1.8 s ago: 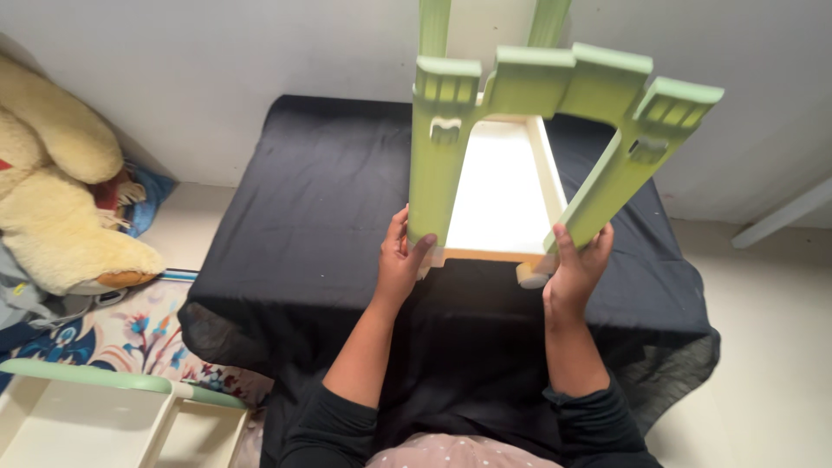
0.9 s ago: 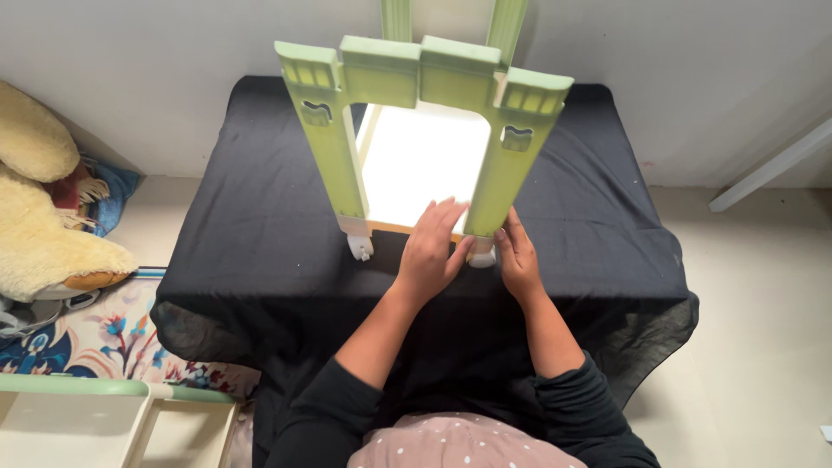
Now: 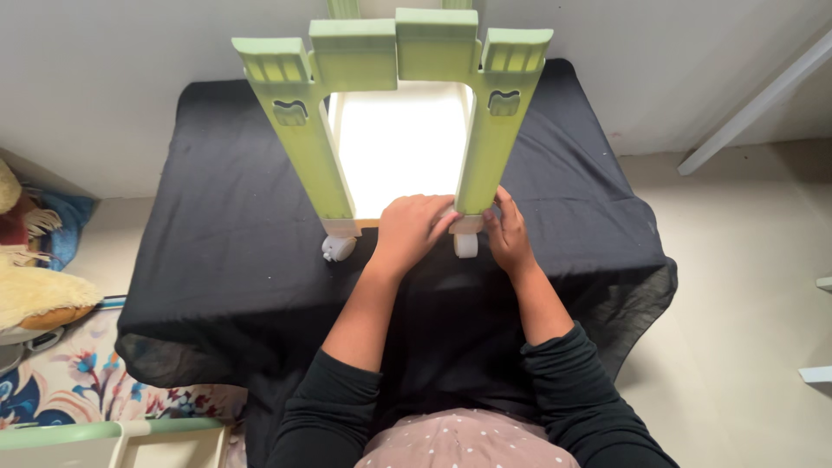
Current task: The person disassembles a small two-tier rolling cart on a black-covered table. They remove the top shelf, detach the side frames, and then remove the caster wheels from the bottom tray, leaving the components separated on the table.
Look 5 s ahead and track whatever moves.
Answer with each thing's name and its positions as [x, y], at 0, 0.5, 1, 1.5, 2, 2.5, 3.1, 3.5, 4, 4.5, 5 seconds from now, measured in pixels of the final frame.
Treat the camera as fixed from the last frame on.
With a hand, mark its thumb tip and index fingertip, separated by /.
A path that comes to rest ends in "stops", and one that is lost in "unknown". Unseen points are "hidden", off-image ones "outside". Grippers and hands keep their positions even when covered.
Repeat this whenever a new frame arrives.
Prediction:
green L-shaped side post: [495, 124] [495, 119] [491, 115] [487, 114] [488, 104] [486, 95] [523, 95] [560, 128] [553, 148] [566, 169] [563, 183]
left hand: [458, 213]/[452, 200] [460, 213]/[453, 200] [458, 211]/[453, 198] [457, 213]/[452, 200] [456, 212]/[451, 197] [457, 209]/[451, 197] [485, 196]/[481, 179] [543, 212]/[553, 211] [539, 223]/[546, 224] [548, 230]/[549, 236] [556, 230]/[535, 209]
right hand: [486, 207]/[486, 184] [486, 208]/[491, 177] [485, 207]/[492, 176] [482, 210]/[490, 178] [483, 208]/[490, 177] [483, 207]/[491, 176] [512, 203]/[511, 176] [639, 191]/[630, 187] [607, 190]/[601, 192] [634, 194]/[629, 198] [644, 252]/[646, 243]

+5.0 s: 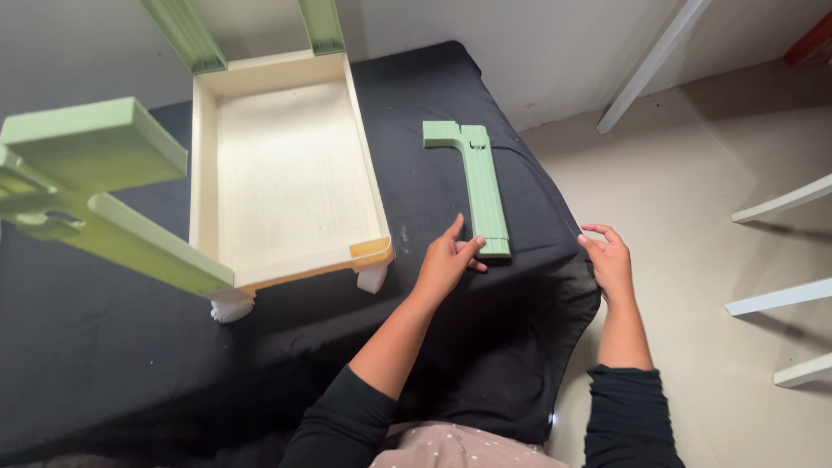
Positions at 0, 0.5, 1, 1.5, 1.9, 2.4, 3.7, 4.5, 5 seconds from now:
green L-shaped side post: [481, 186] [487, 177] [499, 182] [505, 188] stops
green L-shaped side post: [110, 227] [110, 227] [110, 227] [110, 227] [173, 217] [223, 212] [235, 197] [212, 169] [229, 174]
left hand: [483, 236]/[462, 214] [490, 252]/[495, 244] [444, 309]/[449, 288] [230, 292]/[204, 272] [261, 279]/[246, 252] [282, 273]/[271, 253] [291, 277]/[268, 254] [280, 270]/[261, 241] [302, 293]/[258, 248]
right hand: [581, 237]/[583, 227] [491, 263]/[497, 236] [506, 260]/[512, 238] [359, 290]/[355, 272] [289, 277]/[283, 253] [310, 270]/[301, 245] [305, 275]/[294, 246] [302, 257]/[298, 232] [332, 274]/[328, 249]

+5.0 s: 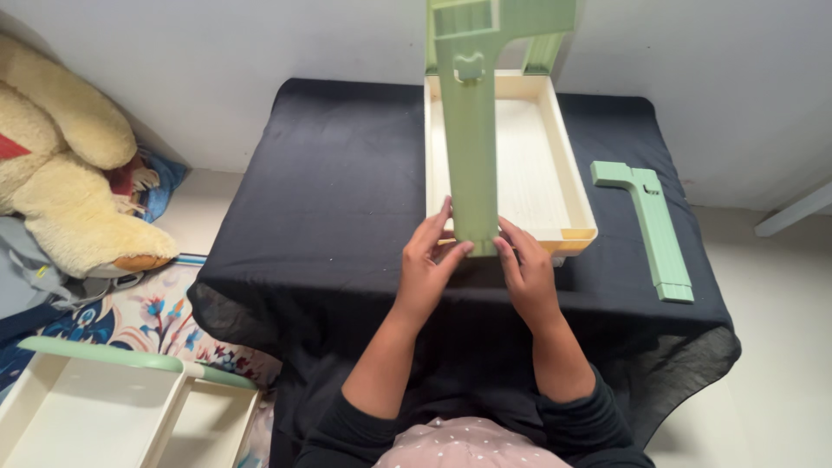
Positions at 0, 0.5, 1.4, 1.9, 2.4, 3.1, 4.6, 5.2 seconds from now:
cream tray with caster wheels: [506, 165] [506, 165] [506, 165] [506, 165] [506, 165] [447, 162] [442, 168] [444, 158]
green L-shaped side post: [472, 127] [599, 152] [619, 213] [633, 213] [637, 234] stops
green L-shaped side post: [543, 49] [543, 49] [543, 49] [543, 49] [543, 49] [582, 48] [593, 151] [549, 172]
green L-shaped side post: [433, 39] [433, 39] [433, 39] [433, 39] [433, 39] [479, 31] [600, 70] [629, 71]
left hand: [468, 246]/[450, 197] [574, 270]/[566, 216] [605, 282]/[592, 247] [622, 291]/[636, 269] [557, 264]/[551, 229] [409, 228]/[409, 237] [392, 195]/[389, 191] [506, 263]/[488, 239]
right hand: [497, 240]/[498, 219] [605, 273]/[621, 244] [611, 286]/[642, 265] [622, 291]/[652, 274] [555, 262]/[571, 232] [472, 257]/[473, 219] [550, 229]/[541, 206] [522, 240]/[520, 218]

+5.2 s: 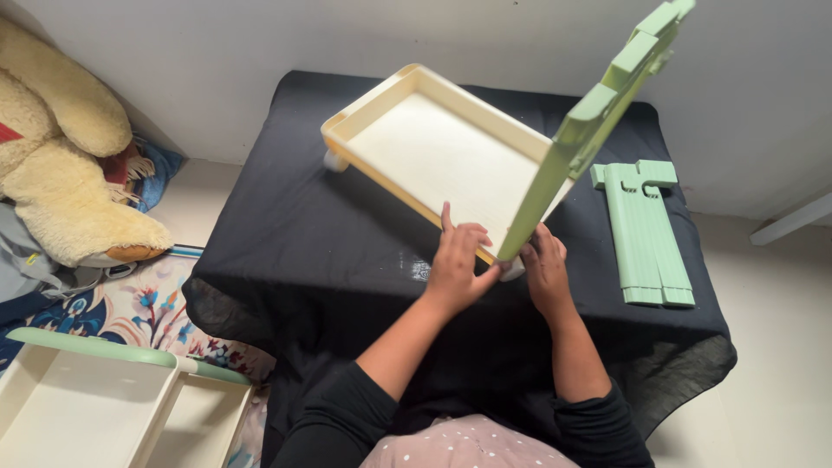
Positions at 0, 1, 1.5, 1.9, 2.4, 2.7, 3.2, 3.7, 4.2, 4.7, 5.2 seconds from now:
cream tray with caster wheels: [449, 159] [513, 165] [516, 161] [508, 157] stops
green L-shaped side post: [553, 175] [462, 139] [475, 142] [474, 142] [475, 140] [475, 138] [474, 136] [472, 133] [469, 125] [459, 116] [353, 137]
green L-shaped side post: [637, 78] [636, 159] [649, 156] stops
left hand: [506, 265]/[489, 241] [445, 219]/[438, 190] [445, 222]/[443, 198] [445, 224]/[443, 201] [445, 225]/[441, 201] [445, 224]/[441, 200] [446, 225]/[442, 200] [447, 224]/[440, 202] [449, 226]/[441, 202] [449, 223]/[444, 195] [349, 231]/[339, 202]
right hand: [523, 243]/[522, 220] [463, 226]/[465, 205] [475, 227]/[475, 202] [470, 228]/[473, 213] [471, 228]/[474, 207] [472, 227]/[473, 205] [471, 226]/[474, 204] [472, 225]/[475, 200] [473, 223]/[475, 196] [475, 220]/[474, 199] [370, 213]/[371, 174]

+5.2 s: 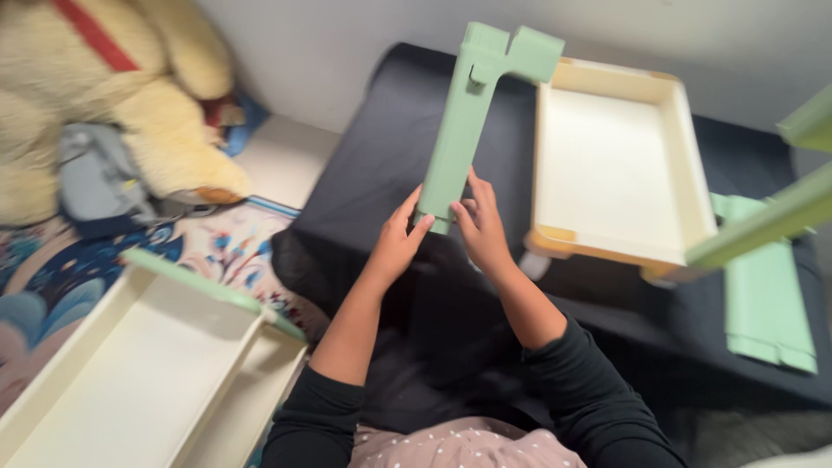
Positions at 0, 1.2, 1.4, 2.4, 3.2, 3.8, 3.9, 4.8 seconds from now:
green L-shaped side post: [462, 124] [375, 173] [375, 173] [371, 167] stops
green L-shaped side post: [780, 214] [780, 214] [780, 214] [723, 258] [772, 194] [770, 204] [771, 202] [768, 196]
left hand: [430, 218]/[425, 187] [485, 251]/[483, 229] [567, 278]/[576, 254] [365, 216]/[357, 191] [634, 264]/[646, 230] [647, 261]/[645, 243] stops
right hand: [455, 204]/[465, 164] [650, 273]/[673, 259] [702, 273]/[736, 255] [681, 282]/[726, 270] [663, 269]/[677, 252] [659, 265]/[673, 247] [660, 266]/[674, 252] [663, 269]/[668, 258]

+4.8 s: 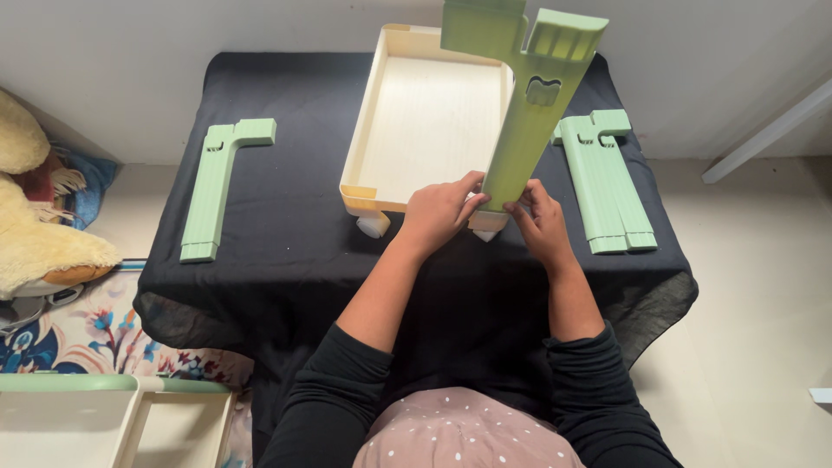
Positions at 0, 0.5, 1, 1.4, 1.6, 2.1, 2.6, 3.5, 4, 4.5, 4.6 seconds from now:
cream tray with caster wheels: [429, 124] [437, 130] [435, 129] [435, 129] [435, 129] [435, 129] [435, 129] [435, 129] [442, 131] [456, 105] [455, 98]
green L-shaped side post: [533, 112] [528, 94] [446, 80] [266, 138] [229, 172] [235, 176] [232, 178] [227, 187] stops
left hand: [487, 194]/[482, 176] [486, 189]/[484, 170] [456, 181]/[446, 138] [273, 215]/[263, 190] [235, 225]/[225, 207] [252, 224]/[236, 210] [250, 226]/[238, 211] [422, 213]/[403, 200] [412, 236]/[356, 200] [417, 240]/[371, 194] [419, 243]/[379, 194]
right hand: [506, 200]/[509, 189] [508, 195]/[508, 184] [481, 188]/[491, 151] [303, 241]/[311, 184] [253, 255]/[260, 203] [269, 250]/[267, 215] [271, 247]/[258, 218] [457, 228]/[445, 194] [463, 227]/[452, 205] [479, 215]/[482, 189] [481, 209]/[486, 182]

